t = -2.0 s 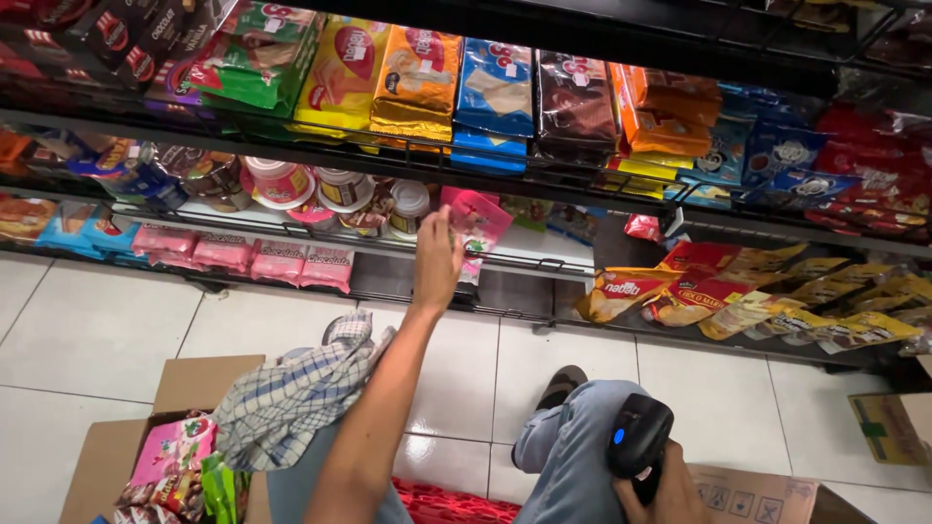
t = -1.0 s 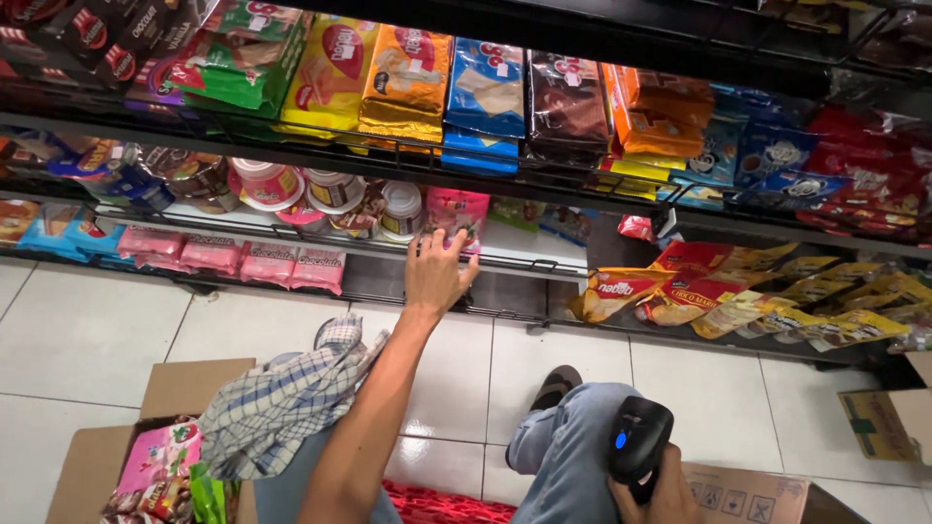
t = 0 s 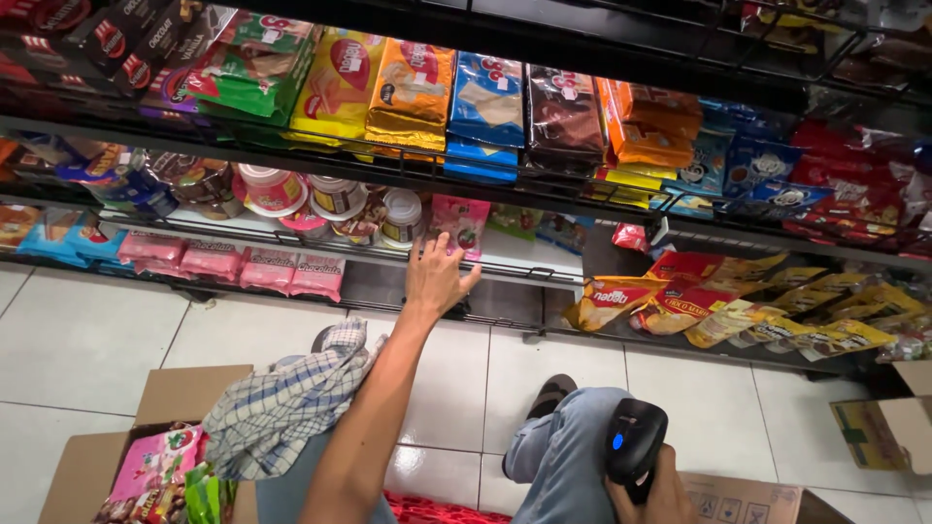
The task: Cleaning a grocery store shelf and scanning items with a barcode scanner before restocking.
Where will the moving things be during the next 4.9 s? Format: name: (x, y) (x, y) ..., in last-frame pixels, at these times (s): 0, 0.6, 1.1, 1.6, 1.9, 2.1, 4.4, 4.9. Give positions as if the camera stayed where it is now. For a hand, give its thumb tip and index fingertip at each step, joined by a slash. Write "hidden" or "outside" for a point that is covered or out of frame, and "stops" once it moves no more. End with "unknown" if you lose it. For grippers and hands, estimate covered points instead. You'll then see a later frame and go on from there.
black barcode scanner: (635, 442) (633, 444) (633, 441) (612, 452) (614, 462) (624, 462) stops
left hand: (478, 269)/(462, 249) (478, 274)/(464, 239) (470, 278)/(466, 238) (487, 289)/(472, 248) (492, 298)/(476, 259) (476, 300)/(463, 260) (172, 474)/(132, 493) (171, 472)/(134, 491)
right hand: (606, 473)/(647, 446) (604, 476)/(649, 443) (607, 473)/(653, 437) (606, 495)/(639, 437) (593, 514)/(647, 432) (605, 506)/(677, 431) unknown

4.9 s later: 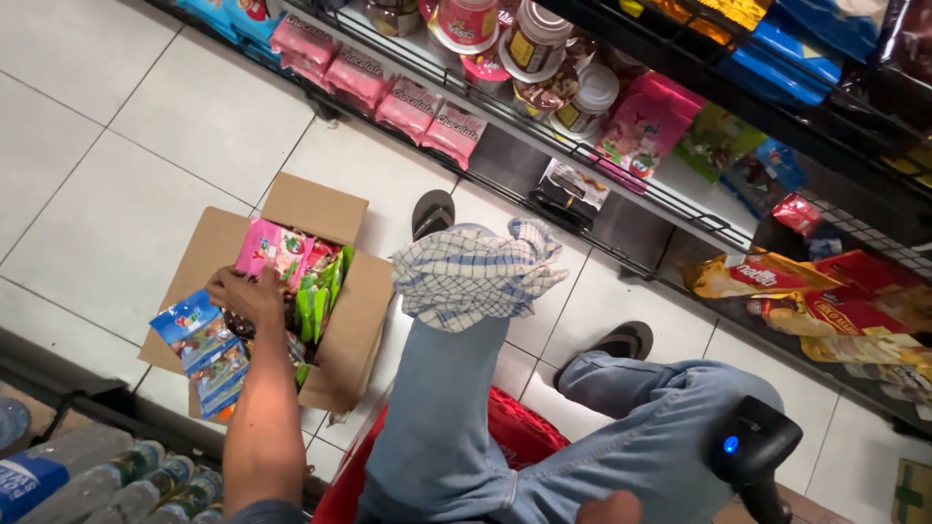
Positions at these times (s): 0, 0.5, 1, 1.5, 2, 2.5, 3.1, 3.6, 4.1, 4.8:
pink Yupi candy packet: (274, 253) (272, 246) (222, 224) (521, 184) (645, 294) (650, 291) (692, 271) (696, 288) (675, 250) (648, 264)
checkered cleaning cloth: (473, 275) (473, 275) (473, 275) (676, 262) (706, 270) (708, 276) (669, 281) (672, 293) (650, 301) (692, 280)
left hand: (269, 267)/(238, 271) (268, 258)/(240, 262) (215, 233)/(209, 225) (470, 184)/(495, 173) (587, 241)/(644, 252) (602, 241)/(649, 255) (607, 261)/(652, 272) (606, 264)/(645, 274) (581, 234)/(642, 245) (621, 280)/(631, 263)

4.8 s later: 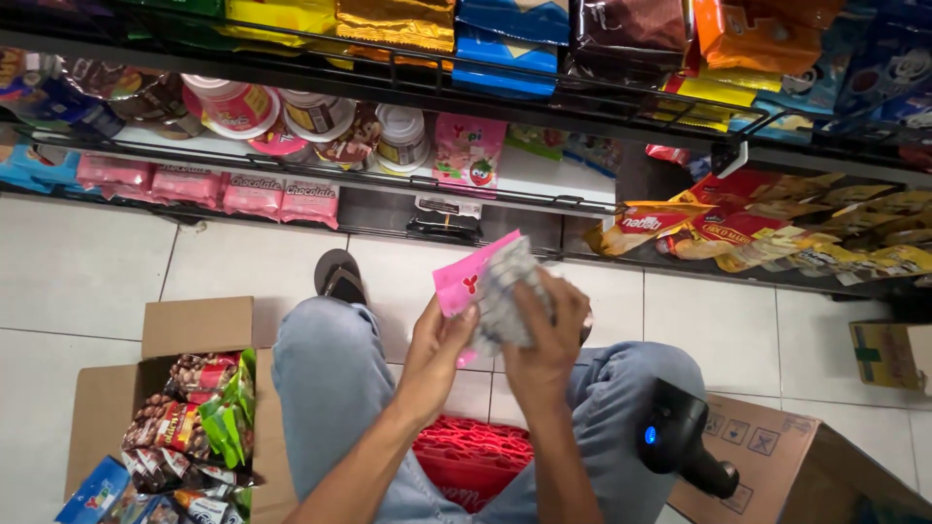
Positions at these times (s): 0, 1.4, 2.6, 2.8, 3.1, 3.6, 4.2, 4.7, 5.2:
pink Yupi candy packet: (473, 291) (465, 281) (463, 308) (447, 292) (312, 268) (442, 267) (600, 253) (591, 265) (526, 243)
checkered cleaning cloth: (510, 294) (464, 319) (504, 295) (509, 299) (439, 323) (314, 356) stops
black barcode scanner: (673, 429) (673, 429) (673, 429) (673, 429) (673, 429) (673, 429) (645, 401) (647, 399) (642, 414)
left hand: (464, 310)/(478, 286) (424, 279)/(467, 250) (415, 292)/(472, 275) (378, 279)/(446, 260) (203, 306)/(279, 235) (339, 271)/(413, 226) (527, 220)/(597, 213) (536, 241)/(591, 237) (500, 226)/(536, 221)
right hand: (502, 327)/(508, 288) (459, 366)/(459, 311) (493, 325)/(503, 283) (502, 314)/(521, 276) (433, 353)/(452, 310) (473, 472)/(474, 393) (636, 447)/(659, 417) (641, 436)/(659, 421) (637, 455)/(668, 401)

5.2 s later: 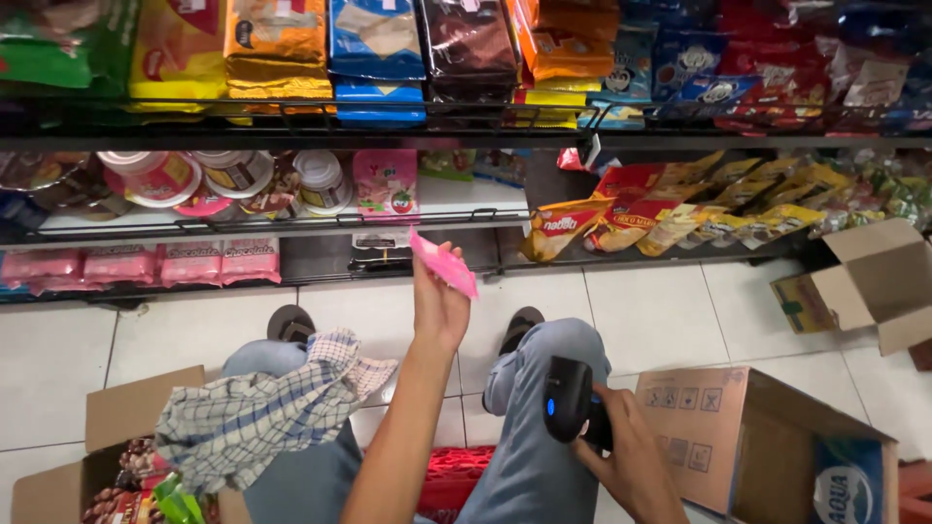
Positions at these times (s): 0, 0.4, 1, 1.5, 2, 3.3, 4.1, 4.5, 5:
pink Yupi candy packet: (443, 263) (386, 197) (388, 184) (390, 193) (388, 193) (392, 186) (383, 188) (362, 187) (362, 187)
black barcode scanner: (569, 400) (572, 403) (573, 412) (585, 411) stops
left hand: (413, 253)/(449, 242) (365, 195)/(350, 197) (381, 176)/(353, 183) (377, 181)/(354, 182) (365, 181)/(352, 181) (378, 228)/(371, 213) (370, 224)/(365, 203) (312, 351)/(320, 316) outside
right hand: (573, 440)/(590, 382) (576, 438)/(599, 380) (575, 455)/(607, 383) (428, 432)/(428, 388) (374, 275)/(382, 232) (401, 229)/(399, 214) (398, 235)/(397, 213) (338, 314)/(327, 291) (254, 488)/(195, 445)

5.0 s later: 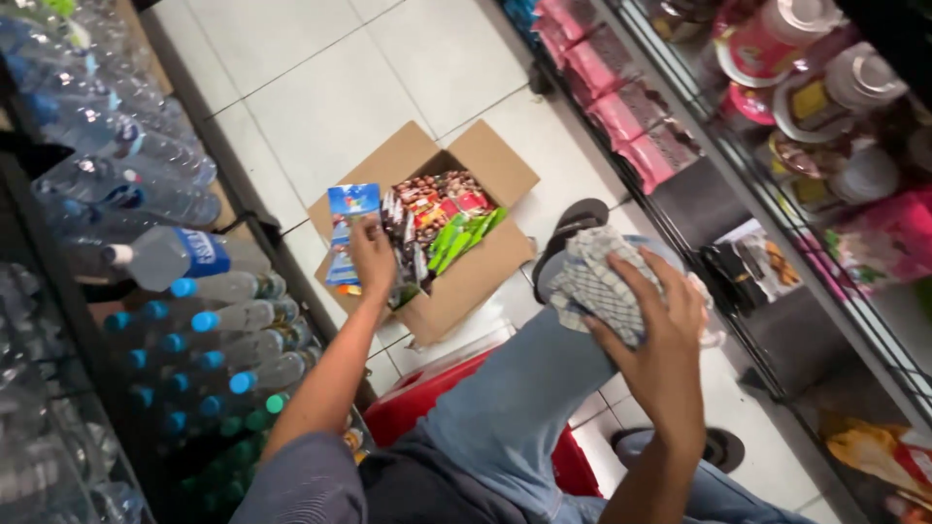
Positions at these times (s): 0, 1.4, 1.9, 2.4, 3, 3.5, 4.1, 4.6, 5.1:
green Yupi candy packet: (449, 239) (465, 220) (733, 165) (850, 283) (834, 305) (790, 324) (787, 322) (828, 263) (830, 253)
checkered cleaning cloth: (609, 287) (659, 296) (812, 337) (914, 329) (885, 321) (893, 334) (900, 330) (840, 328) (796, 330)
left hand: (380, 230)/(375, 221) (446, 214)/(445, 208) (663, 168)/(672, 147) (821, 268)/(856, 271) (833, 248)/(889, 259) (805, 277)/(838, 304) (780, 286)/(813, 303) (796, 210)/(842, 213) (773, 200)/(834, 235)
right hand: (586, 324)/(614, 262) (652, 315)/(696, 291) (833, 358)/(888, 343) (861, 344)/outside (788, 336)/(888, 298) (794, 345)/(905, 302) (801, 343)/(922, 302) (749, 360)/(824, 302) (734, 371)/(789, 309)

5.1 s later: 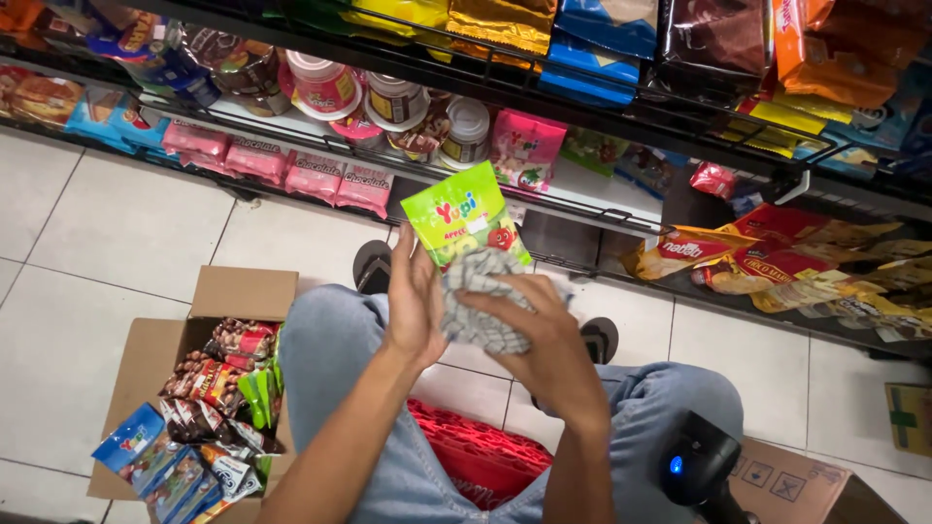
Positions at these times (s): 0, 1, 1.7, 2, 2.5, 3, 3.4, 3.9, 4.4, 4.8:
green Yupi candy packet: (466, 229) (500, 261) (503, 275) (485, 282) (489, 287) (459, 257) (443, 250) (487, 278) (462, 277) (277, 283)
checkered cleaning cloth: (488, 298) (544, 256) (498, 266) (518, 264) (514, 261) (516, 295) (516, 288) (489, 252) (509, 264) (407, 311)
left hand: (399, 226)/(466, 208) (484, 263)/(501, 246) (469, 260)/(506, 246) (456, 242)/(507, 224) (460, 245)/(513, 242) (411, 225)/(462, 199) (389, 223)/(450, 193) (443, 251)/(498, 240) (415, 245)/(476, 229) (190, 296)/(265, 227)
right hand: (488, 351)/(470, 291) (530, 273)/(553, 225) (488, 313)/(500, 244) (499, 321)/(499, 260) (497, 313)/(497, 251) (500, 350)/(485, 304) (504, 341)/(490, 295) (467, 296)/(480, 238) (498, 279)/(519, 237) (405, 336)/(420, 273)

